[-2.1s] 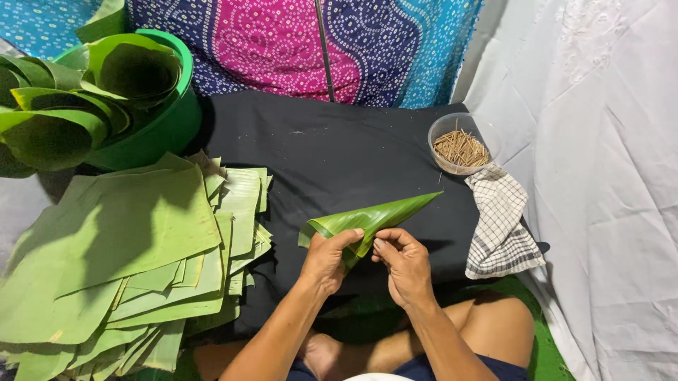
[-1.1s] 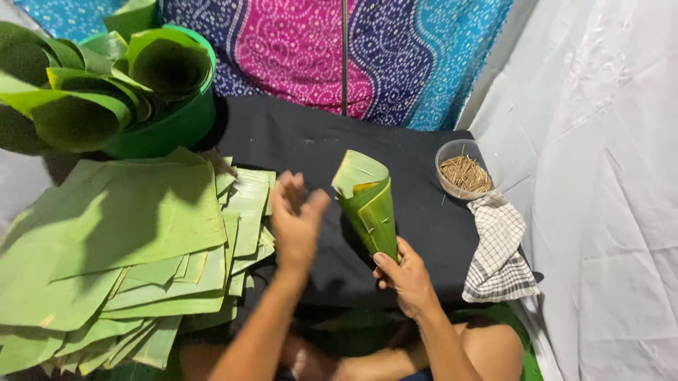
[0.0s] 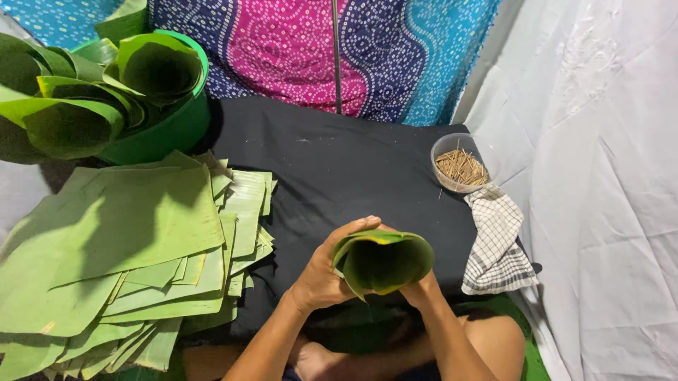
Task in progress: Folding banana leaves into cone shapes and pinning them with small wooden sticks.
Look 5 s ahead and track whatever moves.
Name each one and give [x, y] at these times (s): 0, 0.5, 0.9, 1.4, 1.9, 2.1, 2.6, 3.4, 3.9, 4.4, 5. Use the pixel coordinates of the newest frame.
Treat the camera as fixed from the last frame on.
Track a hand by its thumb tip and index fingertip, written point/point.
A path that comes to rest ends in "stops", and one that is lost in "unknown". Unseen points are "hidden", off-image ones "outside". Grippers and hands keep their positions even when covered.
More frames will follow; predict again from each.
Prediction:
rolled banana leaf cone: [381, 261] [372, 258] [377, 257] [369, 249] [377, 243] [372, 247] [354, 260] [365, 222] [353, 222] [353, 221] [343, 218]
left hand: [378, 294]/[370, 223] [366, 278]/[358, 230] [391, 314]/[346, 227] [353, 284]/[354, 261] [347, 261]/[366, 240] [346, 255]/[360, 227] [356, 257]/[373, 240] [359, 248]/[359, 217] [328, 229]/[354, 224] [342, 236]/[348, 222] [327, 257]/[299, 212]
right hand: [382, 260]/[380, 234] [398, 275]/[390, 225] [392, 259]/[397, 231] [382, 272]/[392, 243] [384, 271]/[389, 244] [384, 265]/[391, 237] [368, 273]/[370, 240] [414, 239]/[384, 227] [372, 246]/[382, 223] [368, 253]/[358, 228] [366, 248]/[371, 201]

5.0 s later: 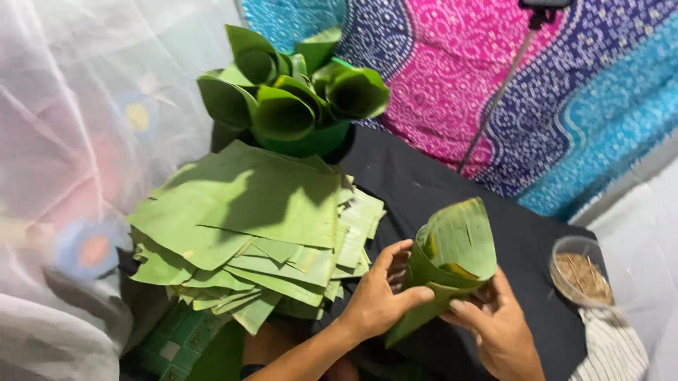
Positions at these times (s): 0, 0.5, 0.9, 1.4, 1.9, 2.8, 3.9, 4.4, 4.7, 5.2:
rolled banana leaf cone: [447, 265] [393, 114] outside outside [221, 26] [247, 65] [247, 65] [247, 65] [247, 65] hidden
rectangular banana leaf sheet: [278, 203] [278, 203] [278, 203] [278, 203] [278, 203] [278, 203] [353, 235] [430, 310] [454, 282] [455, 280]
left hand: [429, 295]/[410, 242] [326, 186]/[309, 111] outside outside [203, 54]/[192, 32] [186, 176]/[182, 166] [293, 228]/[294, 210] [444, 256]/[452, 243] [407, 239]/[409, 231] [412, 274]/[401, 249]
right hand: [459, 302]/[474, 259] [403, 191]/[424, 113] [232, 2]/outside outside [248, 52]/[237, 36] [342, 205]/[343, 196] [419, 247]/[417, 242] [480, 271]/[472, 269] [561, 296]/[512, 287] [503, 313]/[534, 293]

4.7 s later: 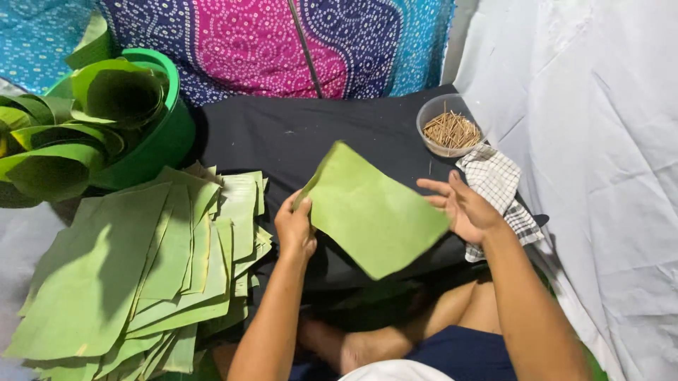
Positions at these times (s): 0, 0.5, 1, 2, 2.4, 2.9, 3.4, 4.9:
rectangular banana leaf sheet: [371, 210] [365, 209] [361, 214] [367, 214] [365, 218] [377, 220] [369, 225] [372, 187]
left hand: [310, 198]/[309, 188] [327, 230]/[307, 213] [359, 211]/[359, 199] [361, 182]/[354, 169] [357, 193]/[366, 181] [354, 197]/[356, 192] [356, 206]/[358, 200] [355, 197]/[352, 177]
right hand: [450, 172]/[416, 186] [417, 214]/[434, 180] [411, 204]/[416, 193] [416, 215]/[403, 200] [417, 211]/[400, 190] [419, 204]/[407, 193] [380, 242]/[387, 204] [436, 210]/[449, 190]

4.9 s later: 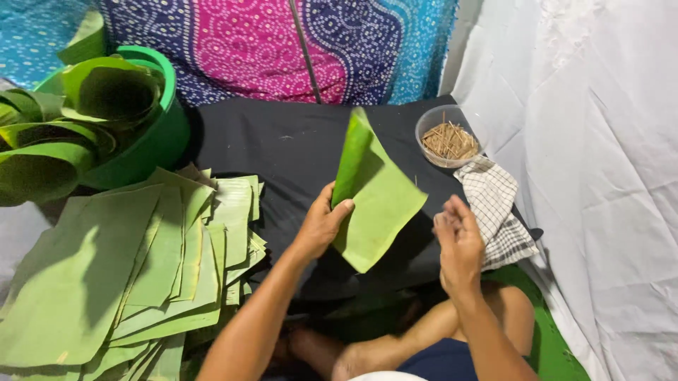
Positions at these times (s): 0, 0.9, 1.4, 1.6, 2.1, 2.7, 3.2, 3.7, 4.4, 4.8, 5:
rectangular banana leaf sheet: [371, 196] [376, 200] [353, 216] [349, 218] [345, 226] [343, 231] [344, 230] [350, 212] [343, 201] [330, 195] [317, 190]
white checkered cloth: [495, 210] [495, 210] [495, 210] [495, 210] [495, 210] [495, 210] [495, 210] [495, 210] [495, 210] [466, 203] [483, 209]
left hand: [354, 205]/[351, 185] [358, 244]/[357, 219] [351, 220]/[337, 191] [347, 215]/[341, 202] [348, 219]/[346, 222] [362, 245]/[354, 231] [348, 233]/[337, 216] [329, 219]/[320, 201] [283, 219]/[269, 192] [401, 232]/[379, 197] [376, 230]/[378, 202]
right hand: [434, 222]/[447, 203] [390, 233]/[391, 205] [366, 251]/[381, 210] [363, 252]/[383, 206] [362, 257]/[370, 214] [367, 261]/[372, 221] [376, 243]/[368, 222] [395, 224]/[392, 213] [450, 216]/[473, 191] [476, 212]/[480, 193] [506, 210]/[512, 196]

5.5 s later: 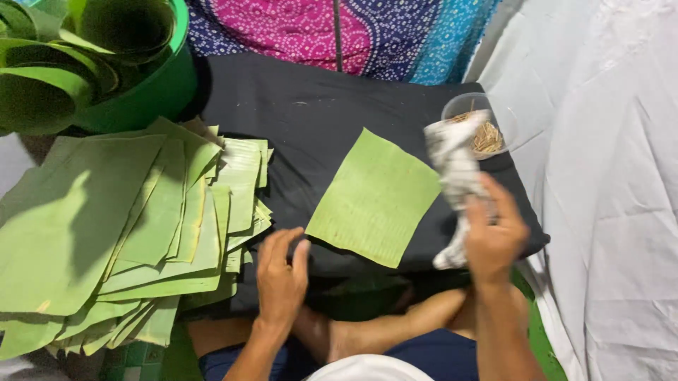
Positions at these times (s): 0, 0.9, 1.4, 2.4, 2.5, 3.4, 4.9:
white checkered cloth: [458, 182] [324, 212] [340, 198] [377, 204] [402, 202] [483, 188] [352, 186]
left hand: [303, 244]/[303, 228] [302, 208]/[273, 188] [301, 214]/[268, 188] [306, 210]/[277, 185] [306, 210]/[278, 186] [305, 254]/[315, 250] [318, 251]/[314, 230]
right hand: [472, 199]/[482, 177] [328, 209]/[323, 192] [325, 205]/[326, 179] [364, 223]/[366, 195] [389, 217]/[389, 189] [497, 191]/[494, 180] [341, 195]/[336, 173]

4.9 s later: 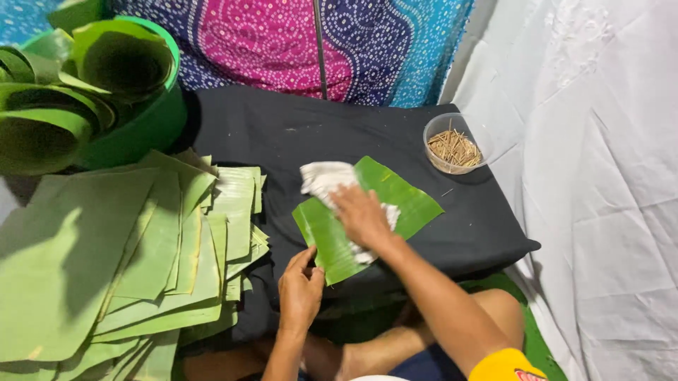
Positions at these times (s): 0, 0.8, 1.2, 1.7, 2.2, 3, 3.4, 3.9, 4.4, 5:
rectangular banana leaf sheet: [362, 218] [368, 209] [405, 187] [375, 250] [371, 246] [366, 231] [367, 234] [363, 234] [363, 238] [375, 233]
white checkered cloth: [347, 204] [497, 205] [509, 217] [498, 221] stops
left hand: [317, 269]/[312, 249] [321, 227]/[296, 214] [334, 225]/[347, 215] [306, 250]/[322, 227] [359, 228]/[362, 215] [360, 211]/[361, 194] [362, 208]/[364, 191] [356, 196]/[359, 188] [358, 204]/[370, 198] [350, 198]/[351, 197]
right hand: [336, 214]/[330, 194] [513, 203]/[506, 186] [480, 201]/[484, 190] [433, 222]/[416, 216] [417, 231]/[412, 221] [411, 222]/[412, 201] [413, 226]/[412, 204] [413, 238]/[399, 227] [414, 243]/[397, 226] [415, 220]/[406, 211]

